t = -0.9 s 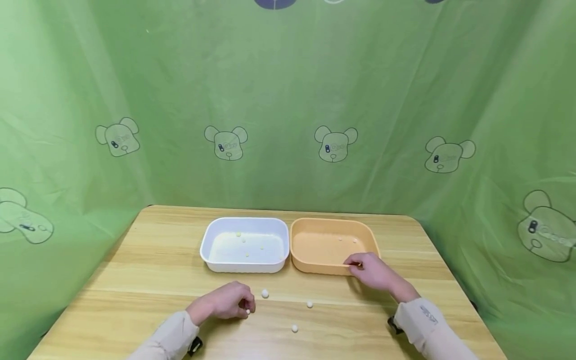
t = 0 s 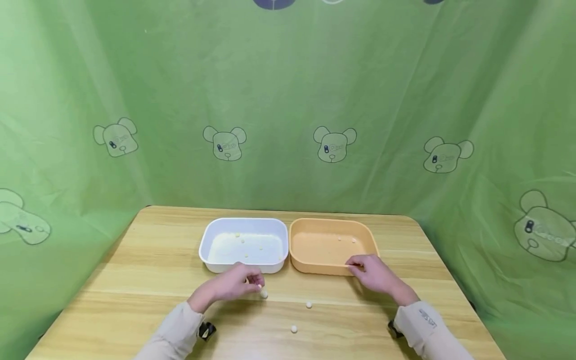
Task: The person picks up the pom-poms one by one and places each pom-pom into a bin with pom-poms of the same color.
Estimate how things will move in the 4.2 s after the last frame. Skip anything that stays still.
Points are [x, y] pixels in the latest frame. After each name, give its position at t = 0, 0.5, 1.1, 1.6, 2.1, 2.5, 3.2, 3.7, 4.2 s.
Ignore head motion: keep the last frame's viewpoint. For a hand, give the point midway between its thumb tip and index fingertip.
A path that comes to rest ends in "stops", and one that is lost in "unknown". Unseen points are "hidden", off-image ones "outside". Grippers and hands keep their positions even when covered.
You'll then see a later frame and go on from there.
tiny white pom-pom: [260, 287] [273, 259] [290, 243] [297, 233] [303, 231] [303, 231] hidden hidden [333, 239]
left hand: [277, 287] [290, 258] [305, 241] [312, 231] [319, 232] [318, 231] [321, 233] [308, 237] [285, 277]

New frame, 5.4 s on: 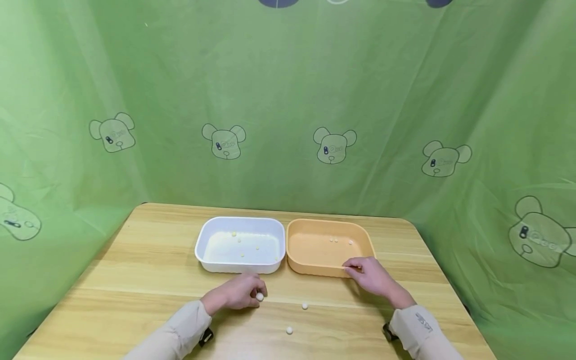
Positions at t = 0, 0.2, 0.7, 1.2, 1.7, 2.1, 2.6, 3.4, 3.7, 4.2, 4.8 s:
large white pom-pom: [260, 296] [260, 298] [266, 299] [272, 295] [274, 285] [275, 282] [280, 277] [287, 267] [290, 263] [295, 259] [293, 254]
left hand: [277, 299] [276, 300] [282, 301] [288, 297] [290, 287] [292, 284] [296, 279] [303, 269] [305, 265] [311, 261] [309, 255]

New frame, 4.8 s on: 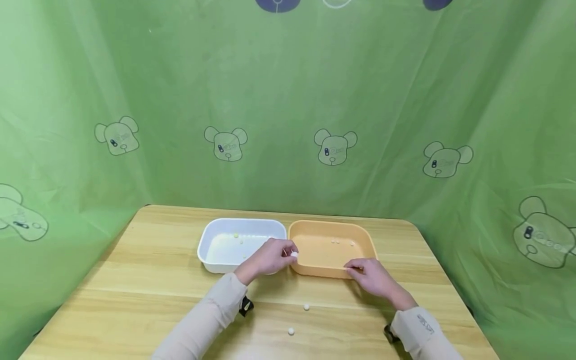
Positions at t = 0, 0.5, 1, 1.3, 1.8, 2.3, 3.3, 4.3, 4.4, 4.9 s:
medium white pom-pom: [291, 331] [291, 331] [291, 331] [291, 331] [291, 331] [291, 331] [293, 328] [292, 308] [291, 305] [291, 290]
left hand: [311, 256] [313, 256] [321, 253] [320, 245] [311, 274] [309, 325] [309, 330] [307, 311] [307, 307] [308, 292]

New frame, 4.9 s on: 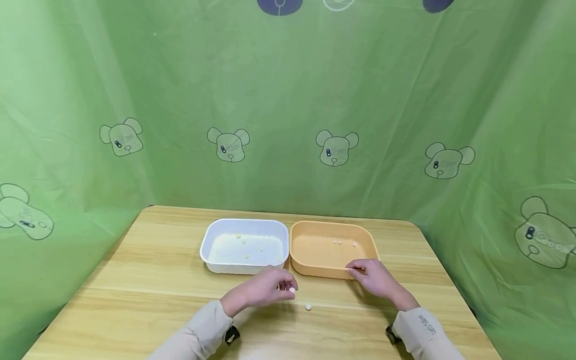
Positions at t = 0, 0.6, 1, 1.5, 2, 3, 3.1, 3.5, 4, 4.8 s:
medium white pom-pom: [292, 290] [295, 272] [298, 258] [303, 245] [304, 236] [305, 234] [305, 234] [305, 233] [304, 236] [302, 242]
left hand: [309, 292] [312, 274] [314, 260] [319, 247] [320, 237] [320, 235] [320, 236] [320, 235] [314, 243] [322, 303]

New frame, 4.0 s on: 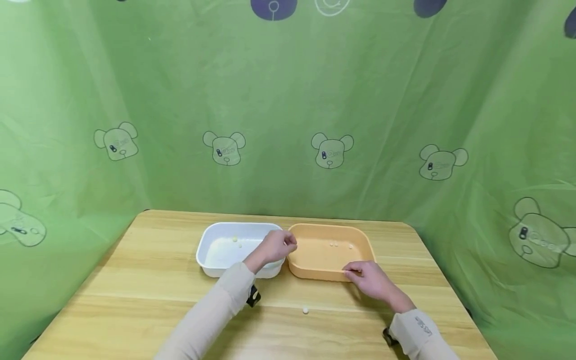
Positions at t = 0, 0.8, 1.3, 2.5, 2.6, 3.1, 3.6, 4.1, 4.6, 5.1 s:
medium white pom-pom: [305, 310] [305, 310] [306, 311] [299, 306] [298, 303] [291, 295] [288, 285] [287, 279] [290, 276] [299, 265]
left hand: [310, 245] [318, 306] [319, 311] [313, 307] [311, 305] [306, 297] [302, 286] [302, 280] [305, 278] [313, 267]

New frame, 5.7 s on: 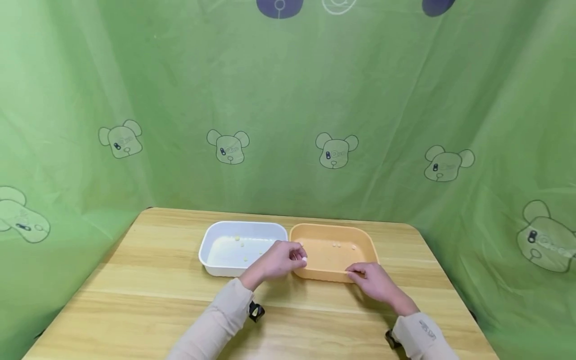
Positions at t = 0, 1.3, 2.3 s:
medium white pom-pom: [304, 259] [324, 254] [327, 248]
left hand: [320, 262] [338, 256] [341, 251]

